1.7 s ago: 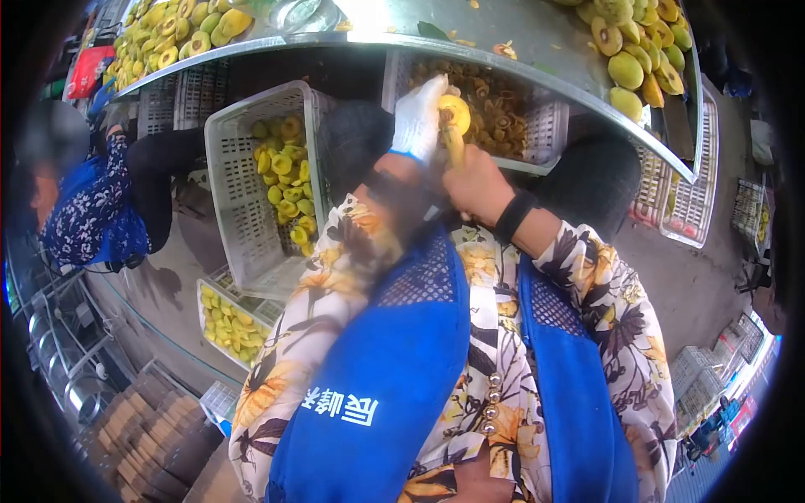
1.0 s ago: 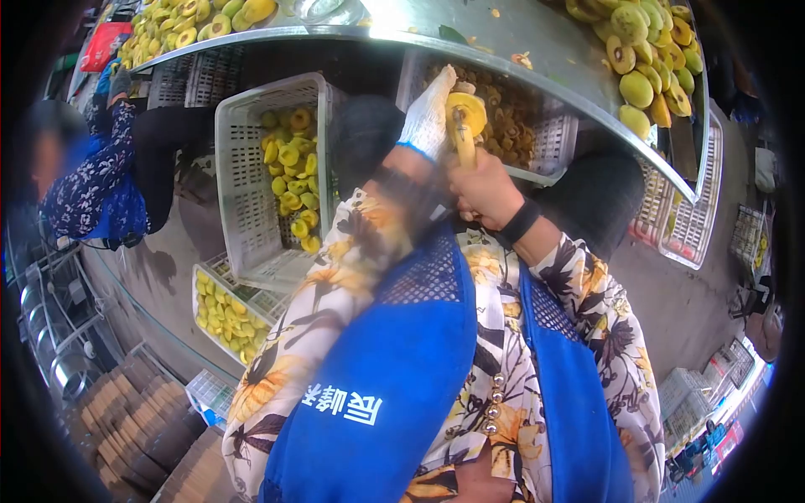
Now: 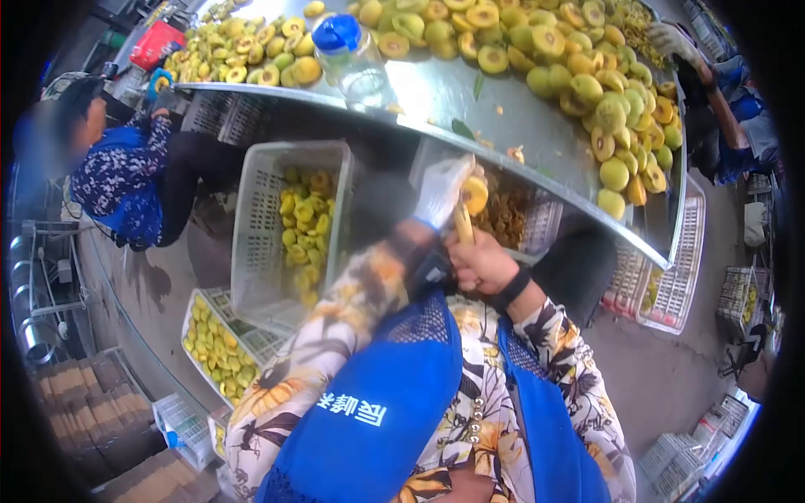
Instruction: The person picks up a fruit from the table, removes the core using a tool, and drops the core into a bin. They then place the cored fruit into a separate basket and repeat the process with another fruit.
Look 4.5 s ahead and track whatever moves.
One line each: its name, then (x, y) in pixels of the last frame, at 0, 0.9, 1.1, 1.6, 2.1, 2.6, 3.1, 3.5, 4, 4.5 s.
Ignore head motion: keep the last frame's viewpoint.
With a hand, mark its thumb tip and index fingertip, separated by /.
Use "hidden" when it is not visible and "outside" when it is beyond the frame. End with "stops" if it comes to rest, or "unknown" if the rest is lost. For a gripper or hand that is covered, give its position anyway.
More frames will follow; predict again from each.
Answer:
wooden-handled coring tool: (463, 224) (456, 232) (462, 208) (444, 213) (461, 228) (520, 222) (543, 218) (564, 163) (529, 189) (510, 209)
yellow peach half: (473, 195) (376, 162) (406, 169) (446, 183) (368, 174) hidden hidden hidden hidden hidden
yellow peach half: hidden hidden hidden hidden hidden hidden hidden (538, 140) (529, 156) (516, 176)
left hand: (468, 163)/(474, 171) (341, 135)/(373, 140) (377, 141)/(400, 147) (421, 148)/(443, 159) (337, 142)/(376, 147) (536, 92)/(538, 66) (561, 95)/(549, 76) (524, 118)/(536, 138) (527, 145)/(530, 145) (510, 139)/(525, 155)
right hand: (449, 252)/(449, 243) (451, 251)/(459, 244) (450, 226)/(457, 221) (436, 231)/(438, 230) (464, 253)/(461, 251) (514, 241)/(523, 226) (535, 233)/(543, 231) (546, 171)/(565, 151) (519, 203)/(532, 185) (504, 227)/(513, 221)

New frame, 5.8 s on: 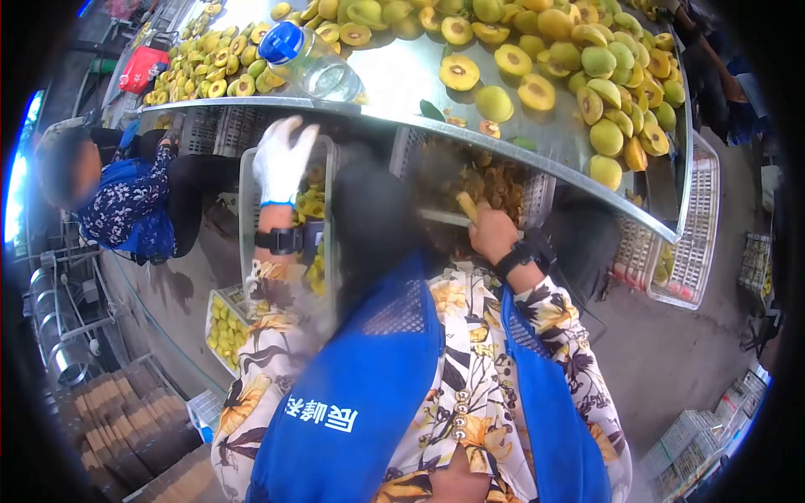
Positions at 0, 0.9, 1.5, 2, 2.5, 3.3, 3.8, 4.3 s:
wooden-handled coring tool: (467, 205) (503, 138) (453, 187) (464, 188) (460, 183) (460, 190) (455, 195) (448, 193)
yellow peach half: (459, 72) (464, 159) (433, 160) (457, 163) (449, 163) (450, 170) stops
left hand: (312, 128)/(296, 119) (433, 140)/(454, 131) (399, 126)/(427, 133) (444, 148)/(452, 137) (434, 141)/(444, 136) (444, 143)/(455, 144) (454, 154)/(456, 146) (442, 135)/(452, 144)
right hand: (464, 223)/(474, 212) (489, 154)/(481, 150) (440, 207)/(458, 194) (455, 216)/(469, 210) (457, 210)/(469, 202) (463, 217)/(471, 206) (447, 217)/(447, 215) (439, 216)/(444, 209)

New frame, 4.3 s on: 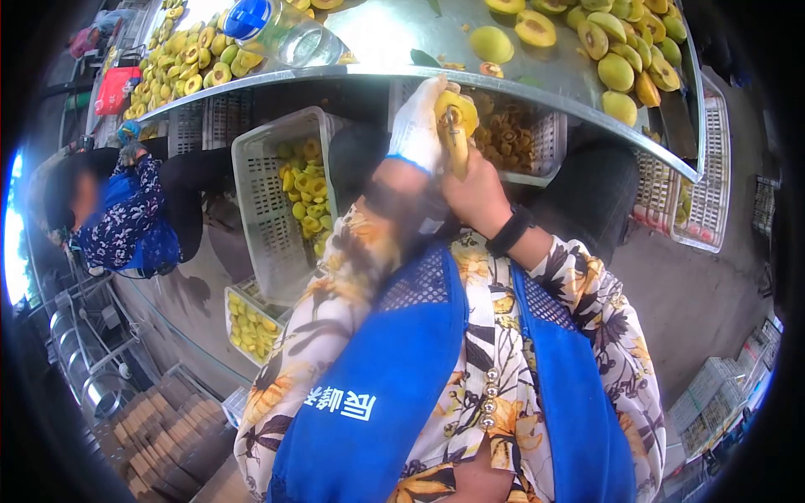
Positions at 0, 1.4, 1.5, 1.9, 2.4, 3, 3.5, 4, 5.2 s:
wooden-handled coring tool: (457, 142) (460, 149) (461, 149) (467, 153) (449, 151) (496, 154) (504, 134) (482, 142) (478, 145)
green-yellow peach half: (491, 44) (491, 44) (491, 44) (491, 44) (491, 44) (471, 56) (448, 71) (463, 111) (460, 112)
left hand: (441, 78)/(454, 88) (439, 72)/(461, 88) (445, 75)/(463, 89) (459, 82)/(472, 91) (437, 82)/(432, 88) (483, 46)/(474, 31) (423, 34)/(456, 52) (468, 105)/(463, 83) (433, 78)/(466, 86)
right hand: (450, 168)/(454, 160) (449, 175)/(449, 168) (451, 178)/(450, 169) (453, 188)/(452, 177) (450, 193)/(441, 180) (485, 177)/(489, 174) (494, 155)/(501, 145) (478, 168)/(490, 161) (475, 173)/(481, 156)

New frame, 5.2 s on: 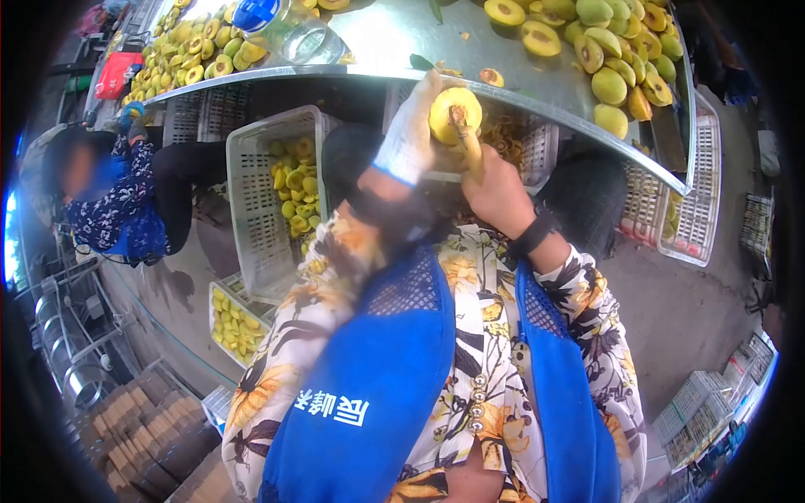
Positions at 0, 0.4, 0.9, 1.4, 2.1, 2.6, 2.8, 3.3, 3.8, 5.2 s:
wooden-handled coring tool: (470, 148) (461, 161) (484, 140) (503, 152) (546, 93) (491, 138) (481, 146) (476, 156) (465, 169) (453, 162)
green-yellow peach half: (455, 116) (461, 126) (427, 110) hidden hidden hidden hidden hidden hidden hidden
yellow peach half: (541, 39) (541, 39) (541, 39) (541, 39) (498, 111) (455, 120) (470, 121) (470, 122) (463, 134) (453, 134)
left hand: (431, 80)/(462, 91) (446, 91)/(463, 103) (400, 80)/(424, 87) (466, 46)/(455, 22) (510, 112)/(508, 84) (429, 101)/(439, 94) (440, 101)/(453, 92) (436, 98)/(456, 93) (444, 98)/(464, 114) (444, 115)/(448, 107)
right hand: (467, 175)/(473, 159) (458, 189)/(456, 184) (472, 180)/(465, 173) (497, 171)/(503, 165) (536, 103)/(517, 99) (487, 156)/(499, 140) (478, 170)/(492, 160) (467, 181)/(486, 174) (465, 196)/(475, 184) (455, 189)/(463, 178)

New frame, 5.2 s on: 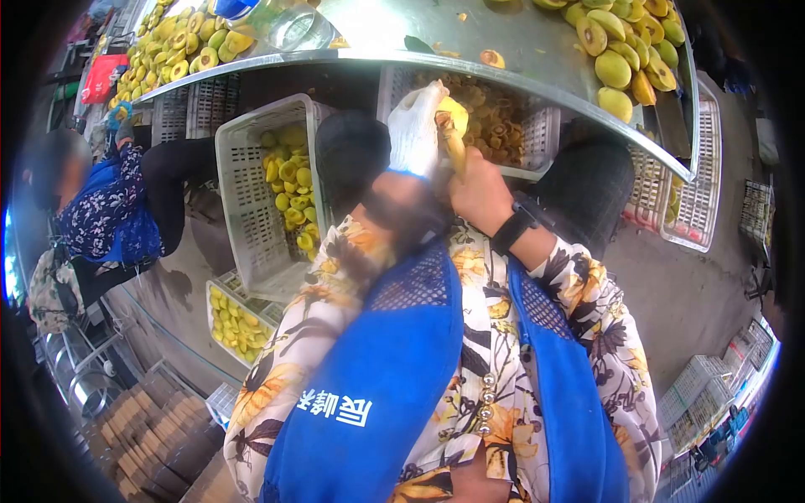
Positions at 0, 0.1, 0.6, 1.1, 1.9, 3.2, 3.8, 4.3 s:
wooden-handled coring tool: (454, 147) (453, 151) (452, 153) (453, 146) (442, 155) (470, 153) (549, 151) (528, 86)
yellow peach half: (452, 118) (452, 119) (445, 126) (447, 118) (443, 128) (301, 136) hidden hidden
yellow peach half: outside outside outside outside outside outside (494, 35) (487, 87)
left hand: (445, 98)/(449, 90) (442, 91)/(450, 93) (440, 107)/(439, 106) (435, 94)/(439, 94) (433, 96)/(440, 107) (287, 115)/(301, 108) outside (504, 101)/(495, 68)
right hand: (458, 176)/(465, 164) (454, 178)/(462, 168) (463, 180)/(466, 167) (451, 171)/(462, 163) (439, 183)/(439, 185) (461, 174)/(468, 174) (533, 165)/(539, 159) (507, 91)/(506, 87)

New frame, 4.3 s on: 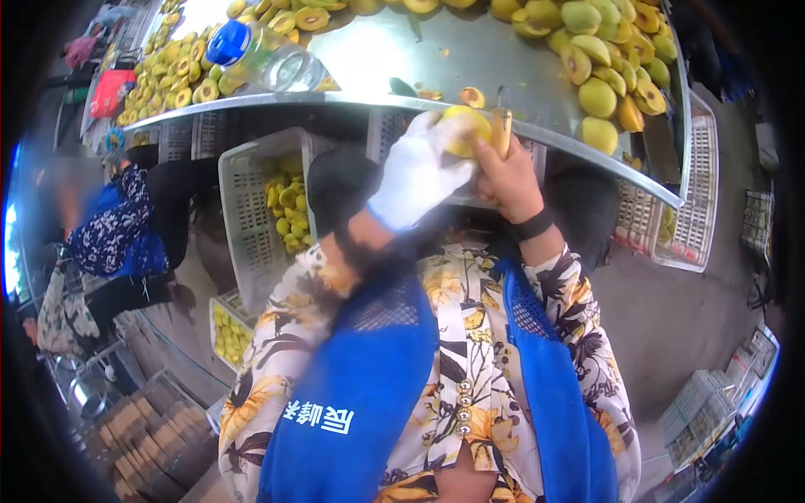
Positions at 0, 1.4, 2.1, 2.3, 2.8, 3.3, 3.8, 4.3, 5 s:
wooden-handled coring tool: (501, 130) (440, 204) (438, 199) (431, 198) (456, 180) (480, 186) (501, 173) (461, 204) (485, 182)
yellow peach half: (463, 130) (430, 179) (441, 163) (433, 154) hidden hidden hidden hidden hidden
green-yellow peach half: outside outside outside outside outside outside (431, 64) (433, 196) (443, 191)
peach core: hidden hidden hidden (426, 167) (452, 155) (476, 157) (509, 135) (458, 169) hidden
left hand: (471, 151)/(464, 116) (426, 139)/(443, 146) (430, 129)/(443, 138) (406, 116)/(426, 123) (371, 34)/(352, 20) outside (415, 49)/(440, 51) (437, 171)/(440, 174) (408, 164)/(442, 164)
right hand: (478, 137)/(480, 131) (434, 224)/(441, 218) (432, 236)/(425, 228) (427, 235)/(418, 226) (445, 205)/(453, 203) (468, 209)/(482, 197) (483, 198)/(484, 186) (449, 233)/(448, 228) (450, 196)/(458, 187)

